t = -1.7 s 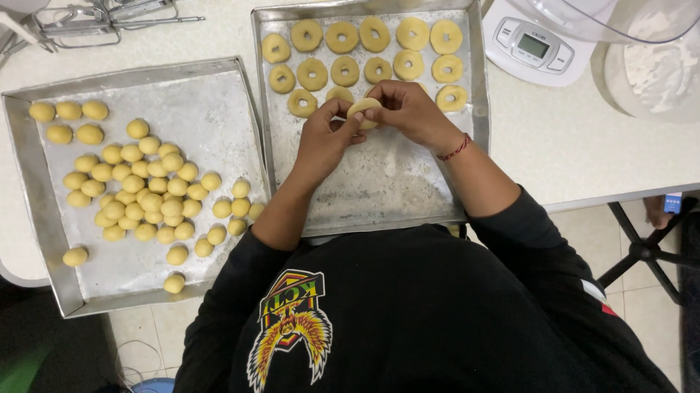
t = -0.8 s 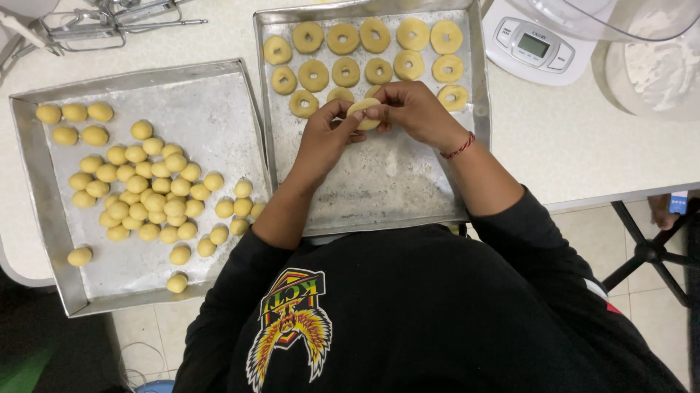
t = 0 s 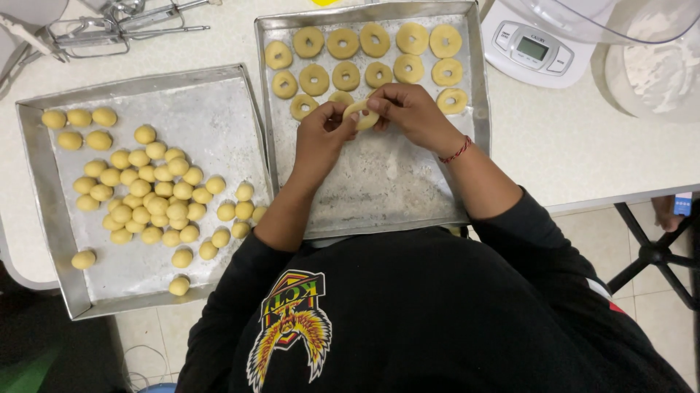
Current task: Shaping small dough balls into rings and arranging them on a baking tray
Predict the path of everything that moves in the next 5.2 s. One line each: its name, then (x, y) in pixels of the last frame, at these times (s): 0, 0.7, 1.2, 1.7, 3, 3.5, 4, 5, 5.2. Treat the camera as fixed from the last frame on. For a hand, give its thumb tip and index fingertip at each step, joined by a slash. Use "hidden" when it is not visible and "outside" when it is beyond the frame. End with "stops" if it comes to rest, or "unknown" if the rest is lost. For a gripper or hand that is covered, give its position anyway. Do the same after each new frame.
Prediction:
yellow dough ring: (361, 115) (361, 113) (285, 138) (288, 130) (294, 138) stops
yellow dough piece: (244, 192) (244, 192) hidden hidden (373, 162) (367, 159) (375, 153) (391, 140) (388, 133)
left hand: (358, 116)/(356, 114) (352, 107)/(358, 113) (273, 133)/(279, 127) (279, 142)/(287, 145) (374, 166)/(376, 154) (273, 94)/(284, 94) (269, 90)/(280, 88) (412, 165)/(376, 139) (389, 137)/(385, 127)
right hand: (368, 102)/(367, 109) (363, 115)/(365, 112) (365, 100)/(366, 109) (360, 104)/(363, 112) (387, 95)/(389, 101) (301, 107)/(304, 69) (292, 165)/(286, 107) (398, 41)/(364, 46) (401, 46)/(379, 54)

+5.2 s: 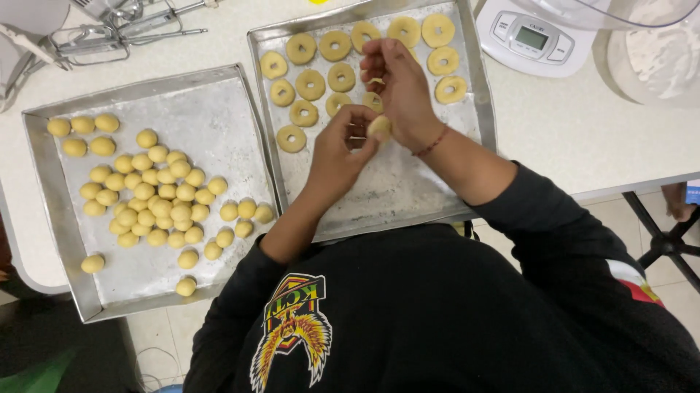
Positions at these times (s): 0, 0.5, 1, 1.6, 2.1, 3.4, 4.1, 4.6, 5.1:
yellow dough piece: (380, 129) (362, 117) (364, 122) (359, 119) (362, 120) (359, 113) (358, 115) (358, 116) (352, 111)
left hand: (381, 133)/(377, 123) (358, 119)/(331, 100) (365, 126)/(358, 128) (361, 120)/(354, 119) (365, 128)/(359, 129) (362, 120)/(356, 119) (365, 120)/(357, 113) (361, 117)/(356, 114) (354, 111)/(352, 112)
right hand: (389, 41)/(368, 51) (355, 119)/(361, 110) (355, 111)/(358, 109) (358, 105)/(360, 103) (354, 107)/(356, 101) (355, 115)/(358, 112) (356, 118)/(358, 114) (356, 120)/(358, 115) (353, 110)/(354, 104)

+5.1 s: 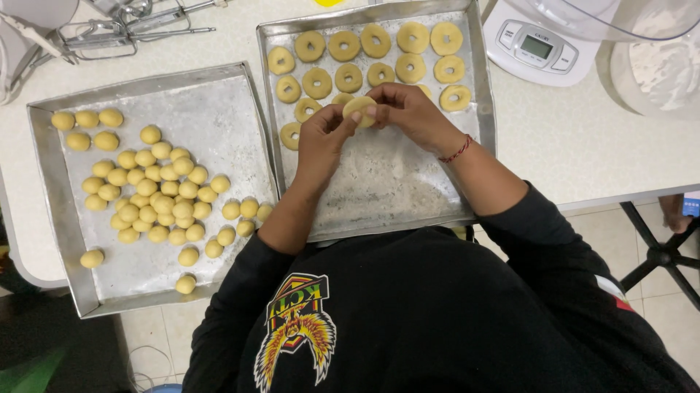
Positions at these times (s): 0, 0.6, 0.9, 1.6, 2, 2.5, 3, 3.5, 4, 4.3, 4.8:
yellow dough piece: (360, 111) (366, 116) (368, 115) (368, 114) (363, 113) (362, 114) (365, 114) (361, 115) (367, 116) (366, 113) (373, 130)
left hand: (362, 112)/(360, 113) (368, 120)/(365, 119) (369, 119)/(366, 119) (363, 118)/(361, 117) (360, 115)/(363, 112) (362, 115)/(356, 115) (364, 114)/(363, 113) (358, 110)/(362, 111) (367, 120)/(364, 121) (363, 119)/(362, 111) (342, 127)/(346, 111)
right hand: (361, 111)/(362, 105) (366, 115)/(365, 110) (368, 115)/(366, 111) (368, 114)/(367, 110) (369, 109)/(367, 105) (368, 112)/(367, 106) (366, 118)/(368, 112) (365, 122)/(369, 124) (366, 111)/(367, 113) (372, 123)/(370, 113) (385, 129)/(382, 122)

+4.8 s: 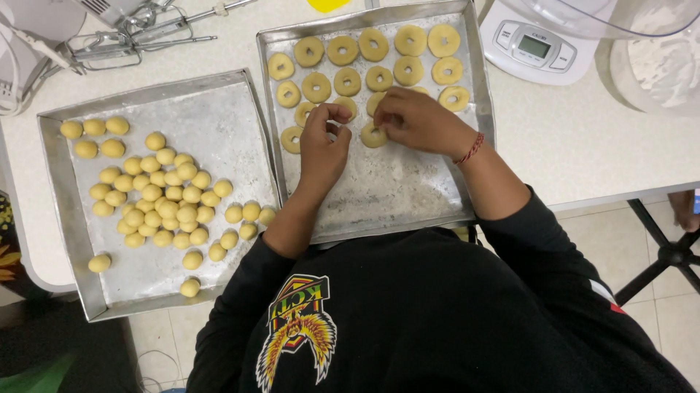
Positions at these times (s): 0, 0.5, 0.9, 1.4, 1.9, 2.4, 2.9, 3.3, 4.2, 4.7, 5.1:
yellow dough piece: (373, 134) (365, 137) (363, 138) (365, 139) (360, 138) (344, 144) (338, 136) stops
yellow dough piece: (232, 213) (232, 213) (232, 213) (232, 213) (232, 213) (232, 213) (231, 214) (231, 215) (338, 148) (360, 153) (375, 157)
thin wooden toothpick: (336, 124) (331, 122) (333, 122) (331, 122) (296, 122) (196, 180) hidden hidden hidden hidden hidden
left hand: (342, 132)/(346, 117) (338, 123)/(344, 113) (333, 130)/(342, 113) (330, 130)/(339, 113) (305, 123)/(305, 111) (209, 177)/(192, 167) (270, 218)/(255, 196) (249, 225)/(245, 207) (326, 149)/(330, 145) (286, 127)/(292, 124) (306, 116)/(309, 112)
right hand: (385, 133)/(382, 127) (379, 145)/(372, 138) (368, 153)/(368, 138) (375, 135)/(367, 131) (360, 135)/(355, 126) (355, 159)/(356, 150) (341, 152)/(340, 126) (348, 144)/(345, 122) (337, 136)/(333, 108) (321, 186)/(312, 127) (321, 180)/(317, 122)

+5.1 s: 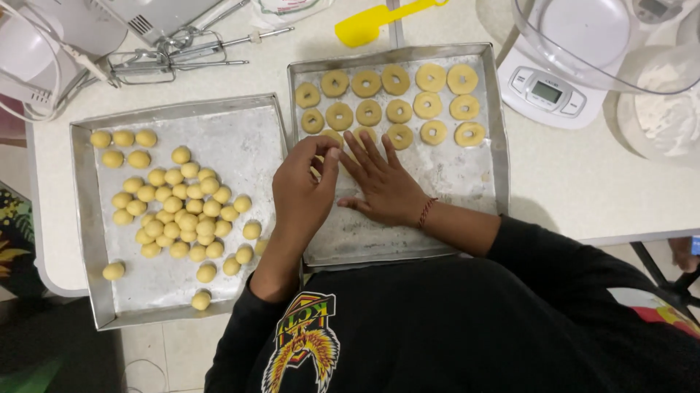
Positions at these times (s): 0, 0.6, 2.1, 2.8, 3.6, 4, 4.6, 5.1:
yellow dough piece: (391, 189) (407, 193) (384, 150) (388, 159) (398, 164) stops
left hand: (333, 150)/(336, 146) (400, 195)/(398, 178) (390, 161)/(382, 163) (387, 159)/(384, 159) (375, 150)/(371, 156) (374, 147)/(372, 154) (374, 148)/(371, 154) (378, 160)/(377, 153)
right hand: (337, 206)/(337, 151) (427, 92)/(421, 80) (390, 147)/(397, 151) (389, 154)/(394, 155) (405, 148)/(406, 144) (387, 218)/(386, 164) (389, 213)/(386, 167) (402, 166)/(405, 153)

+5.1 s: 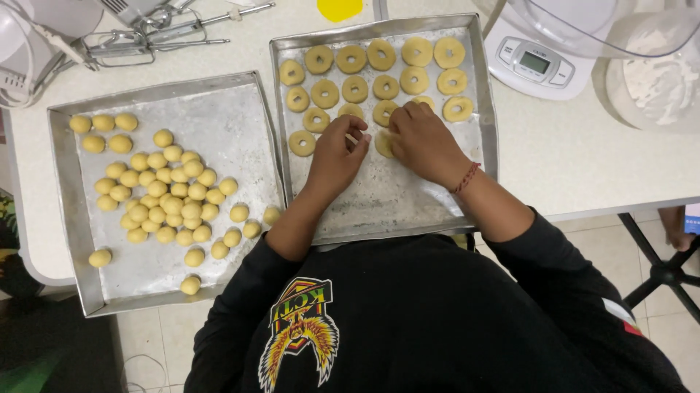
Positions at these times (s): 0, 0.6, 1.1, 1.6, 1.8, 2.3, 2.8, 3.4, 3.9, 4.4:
yellow dough piece: (386, 143) (377, 137) (371, 125) (374, 129) (372, 122) (368, 129) (377, 129) (372, 125) (384, 142) (384, 143)
left hand: (367, 135)/(365, 128) (373, 137)/(370, 135) (370, 129)/(365, 121) (369, 130)/(371, 131) (373, 129)/(369, 118) (370, 127)/(366, 126) (379, 132)/(374, 133) (374, 129)/(368, 126) (355, 126)/(357, 123) (358, 124)/(356, 126)
right hand: (392, 143)/(395, 129) (375, 141)/(381, 111) (370, 137)/(371, 127) (374, 136)/(373, 129) (373, 129)/(374, 123) (373, 136)/(374, 133) (375, 133)/(378, 127) (372, 132)/(374, 120) (402, 135)/(387, 137) (378, 162)/(393, 144)

